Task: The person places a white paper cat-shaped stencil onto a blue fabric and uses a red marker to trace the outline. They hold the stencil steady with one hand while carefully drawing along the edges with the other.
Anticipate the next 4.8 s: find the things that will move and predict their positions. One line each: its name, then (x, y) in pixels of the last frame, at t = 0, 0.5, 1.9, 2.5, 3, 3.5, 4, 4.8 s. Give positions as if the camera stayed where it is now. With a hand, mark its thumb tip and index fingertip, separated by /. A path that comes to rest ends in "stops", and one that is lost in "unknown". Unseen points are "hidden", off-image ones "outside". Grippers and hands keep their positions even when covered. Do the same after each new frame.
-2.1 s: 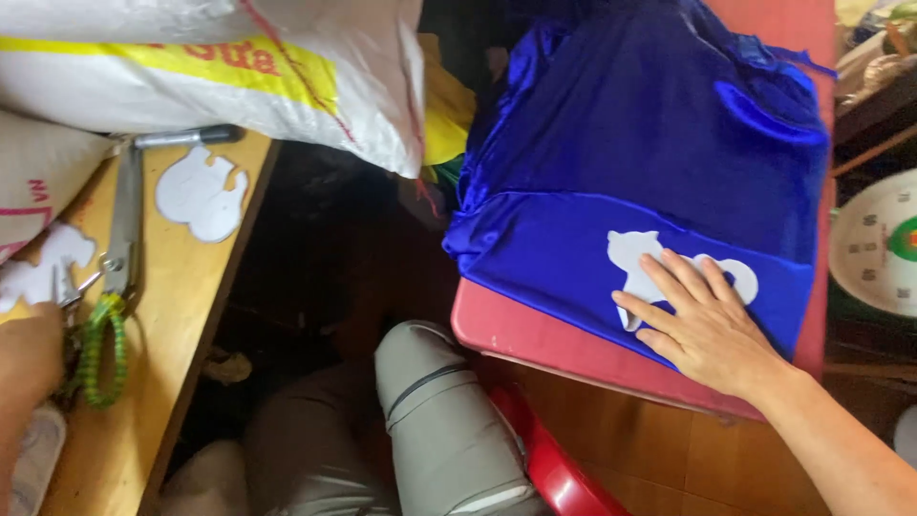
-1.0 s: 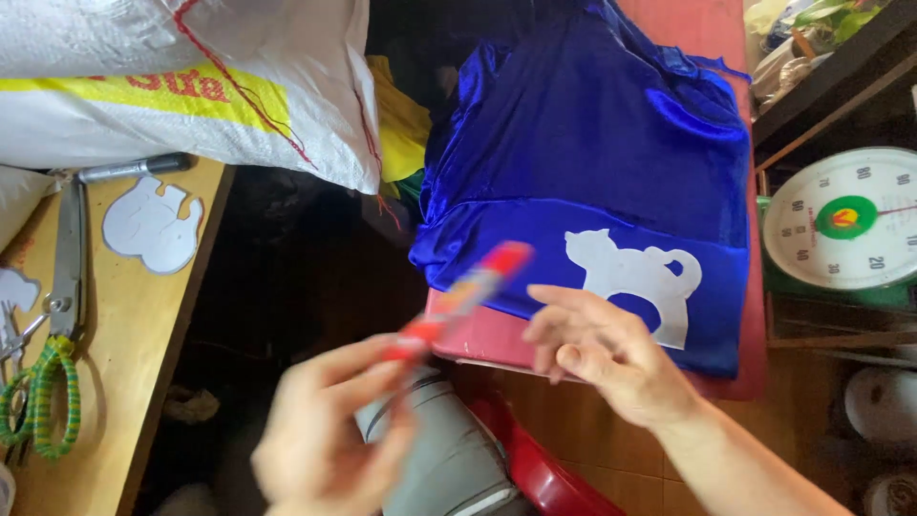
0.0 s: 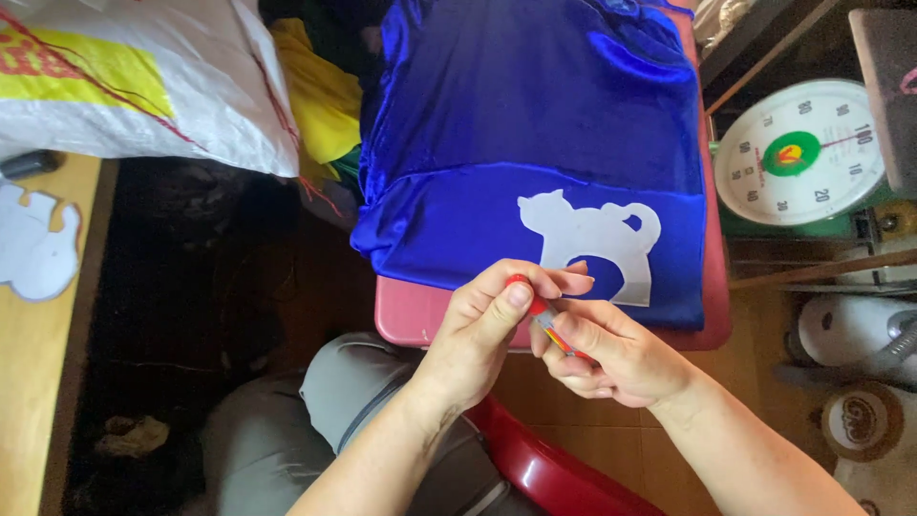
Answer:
red marker: (556, 333) (569, 309) (750, 247) (817, 235) (794, 240) (796, 243) (803, 243) (796, 236)
red marker cap: (520, 290) (383, 312) (461, 298) (470, 297) stops
white paper cat stencil: (590, 236) (590, 236) (590, 236) (595, 225) (589, 226) (591, 225) (608, 225) (618, 226)
left hand: (525, 287)/(552, 297) (436, 230)/(462, 239) (473, 302)/(466, 277) (583, 280)/(616, 236) (604, 259)/(601, 261) (615, 261)/(610, 261) (630, 260)/(622, 262) (637, 261)/(634, 261)
right hand: (561, 315)/(542, 358) (552, 317)/(560, 306) (731, 248)/(729, 226) (814, 229)/(813, 209) (792, 233)/(790, 214) (795, 237)/(792, 216) (798, 238)/(802, 215) (788, 233)/(792, 210)

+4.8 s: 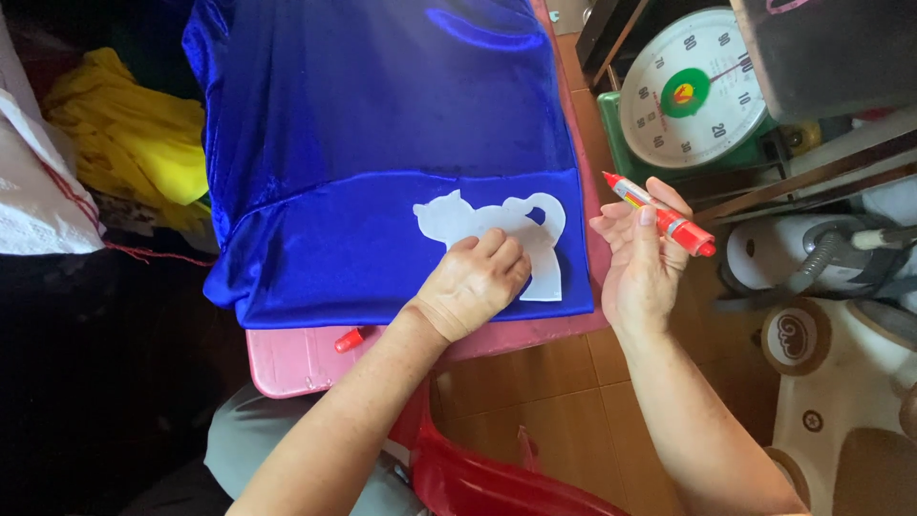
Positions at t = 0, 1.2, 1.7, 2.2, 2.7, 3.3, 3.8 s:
red marker: (659, 214) (587, 235) (574, 239) (570, 238) (571, 236) (569, 234) (527, 196)
left hand: (518, 264)/(515, 264) (530, 337)/(534, 280) (490, 323)/(493, 290) (431, 305)/(456, 289) (460, 326)/(454, 319) (468, 281)/(458, 237) (473, 281)/(461, 238)
right hand: (650, 213)/(653, 185) (554, 242)/(568, 215) (541, 268)/(551, 227) (541, 268)/(547, 226) (541, 266)/(549, 223) (540, 268)/(548, 226) (504, 205)/(500, 169)

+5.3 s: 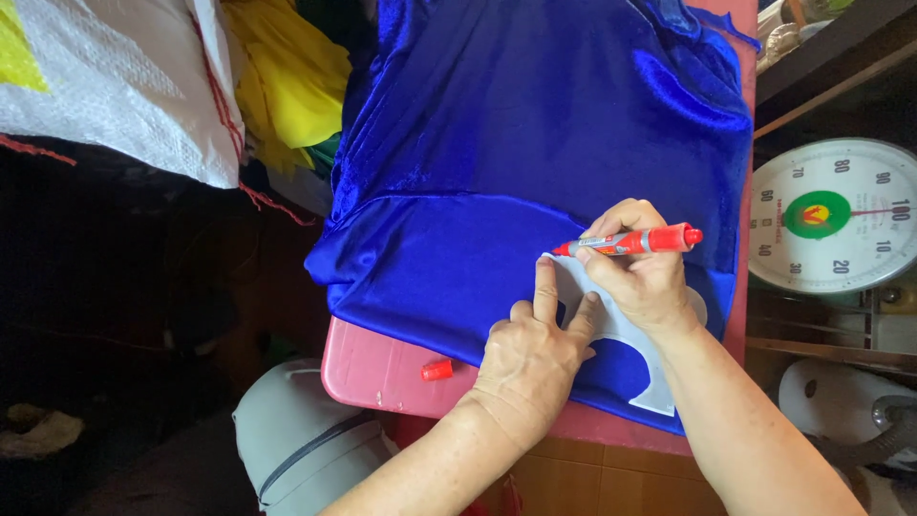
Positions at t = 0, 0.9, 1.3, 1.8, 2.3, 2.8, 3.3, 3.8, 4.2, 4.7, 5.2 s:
red marker: (628, 242) (622, 245) (634, 236) (642, 233) (635, 242) (625, 248) (621, 249) (628, 242) (649, 233) (655, 232) (657, 232)
left hand: (589, 352)/(594, 296) (589, 352)/(594, 296) (594, 362)/(591, 298) (583, 374)/(585, 308) (578, 381)/(577, 303) (578, 381)/(577, 312) (577, 381)/(580, 309) (577, 382)/(578, 307) (541, 264)/(543, 227) (538, 263)/(543, 255) (557, 284)/(541, 291)
right hand: (580, 248)/(603, 240) (575, 249)/(598, 241) (590, 240)/(615, 229) (594, 231)/(620, 219) (593, 245)/(613, 236) (579, 253)/(602, 245) (573, 254)/(598, 246) (584, 246)/(609, 233) (608, 222)/(634, 217) (621, 217)/(642, 212) (620, 216)/(641, 209)

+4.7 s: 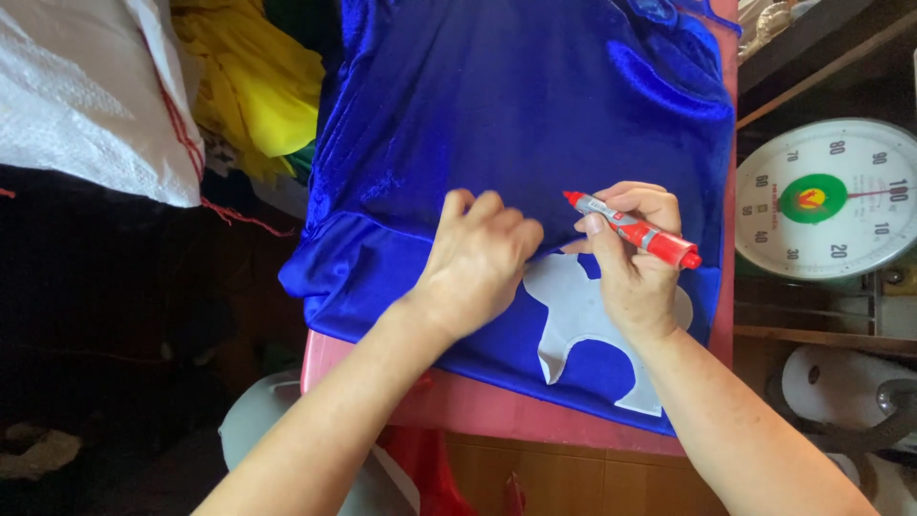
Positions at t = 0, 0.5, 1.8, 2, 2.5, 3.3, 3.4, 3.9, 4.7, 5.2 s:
red marker: (630, 228) (632, 228) (630, 229) (630, 229) (632, 228) (625, 220) (620, 218) (618, 212) (617, 213) (623, 208)
left hand: (517, 263)/(521, 255) (534, 286)/(518, 293) (498, 264)/(505, 248) (498, 266)/(498, 253) (490, 265)/(501, 219) (505, 236)/(530, 174) (493, 253)/(524, 179) (472, 237)/(476, 239) (455, 267)/(457, 271) (454, 239)/(468, 212)
right hand: (594, 215)/(617, 208) (593, 214)/(615, 205) (590, 214)/(613, 208) (591, 215)/(613, 209) (593, 215)/(615, 206) (596, 211)/(602, 192) (589, 214)/(594, 185) (594, 213)/(601, 194) (587, 227)/(606, 198) (590, 221)/(612, 192)

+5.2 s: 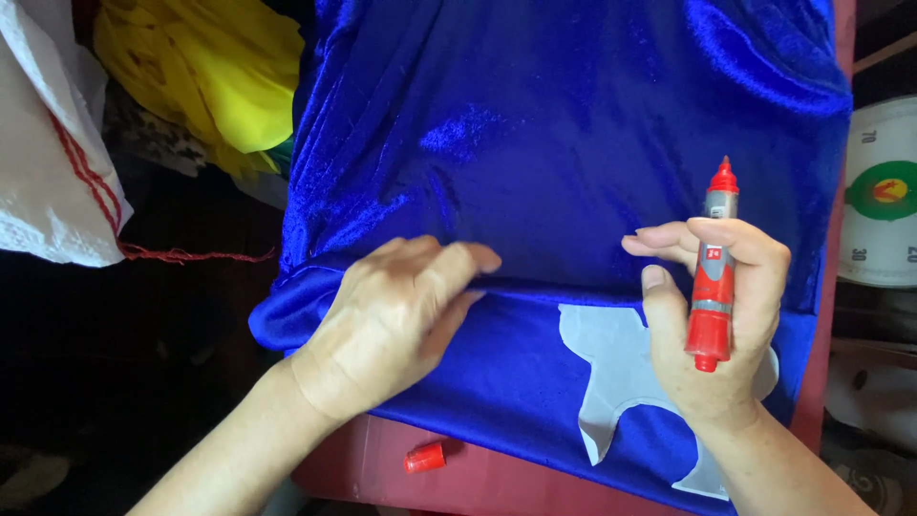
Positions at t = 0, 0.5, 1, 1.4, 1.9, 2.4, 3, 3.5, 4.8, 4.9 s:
red marker: (714, 261) (681, 261) (699, 272) (707, 269) (764, 269) (723, 288) (705, 301) (703, 304) (706, 292) (705, 293)
left hand: (471, 292)/(491, 262) (497, 277)/(507, 272) (554, 371)/(576, 303) (575, 420)/(602, 380) (591, 404)/(594, 398) (621, 425)/(602, 353) (596, 439)/(601, 353) (599, 445)/(598, 360) (589, 455)/(613, 364) (590, 457)/(614, 364)
right hand: (658, 269)/(701, 240) (613, 280)/(660, 245) (630, 275)/(680, 254) (647, 272)/(689, 246) (691, 271)/(749, 240) (673, 288)/(679, 235) (630, 298)/(671, 287) (630, 298)/(671, 290) (634, 291)/(674, 281) (636, 295)/(675, 282)

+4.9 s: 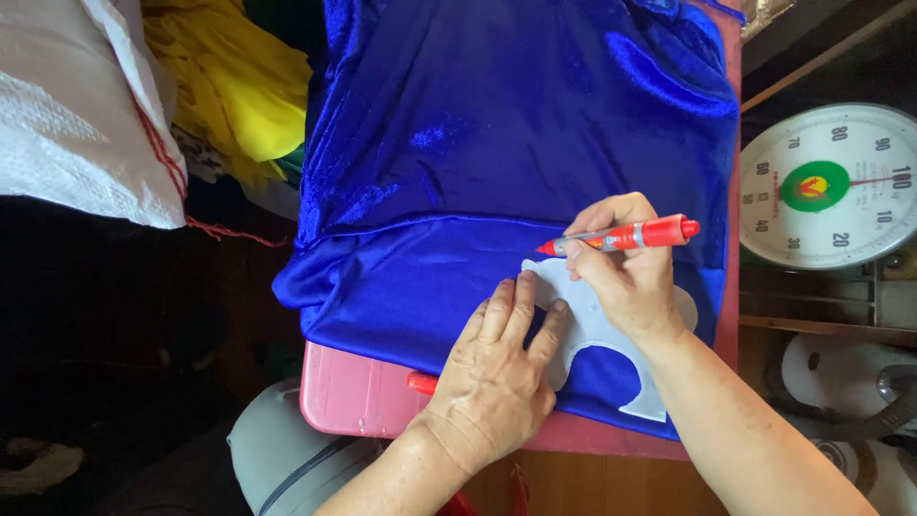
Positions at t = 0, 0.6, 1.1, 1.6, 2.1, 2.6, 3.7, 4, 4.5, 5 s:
red marker: (618, 238) (612, 251) (606, 251) (603, 253) (598, 252) (599, 249) (591, 256) (592, 256) (599, 251) (608, 245)
right hand: (571, 244)/(596, 231) (563, 253)/(587, 244) (558, 253)/(585, 242) (555, 253)/(580, 246) (552, 255)/(577, 245) (552, 254)/(579, 241) (544, 263)/(568, 249) (545, 263)/(567, 250) (552, 254)/(578, 241) (559, 247)/(586, 233)

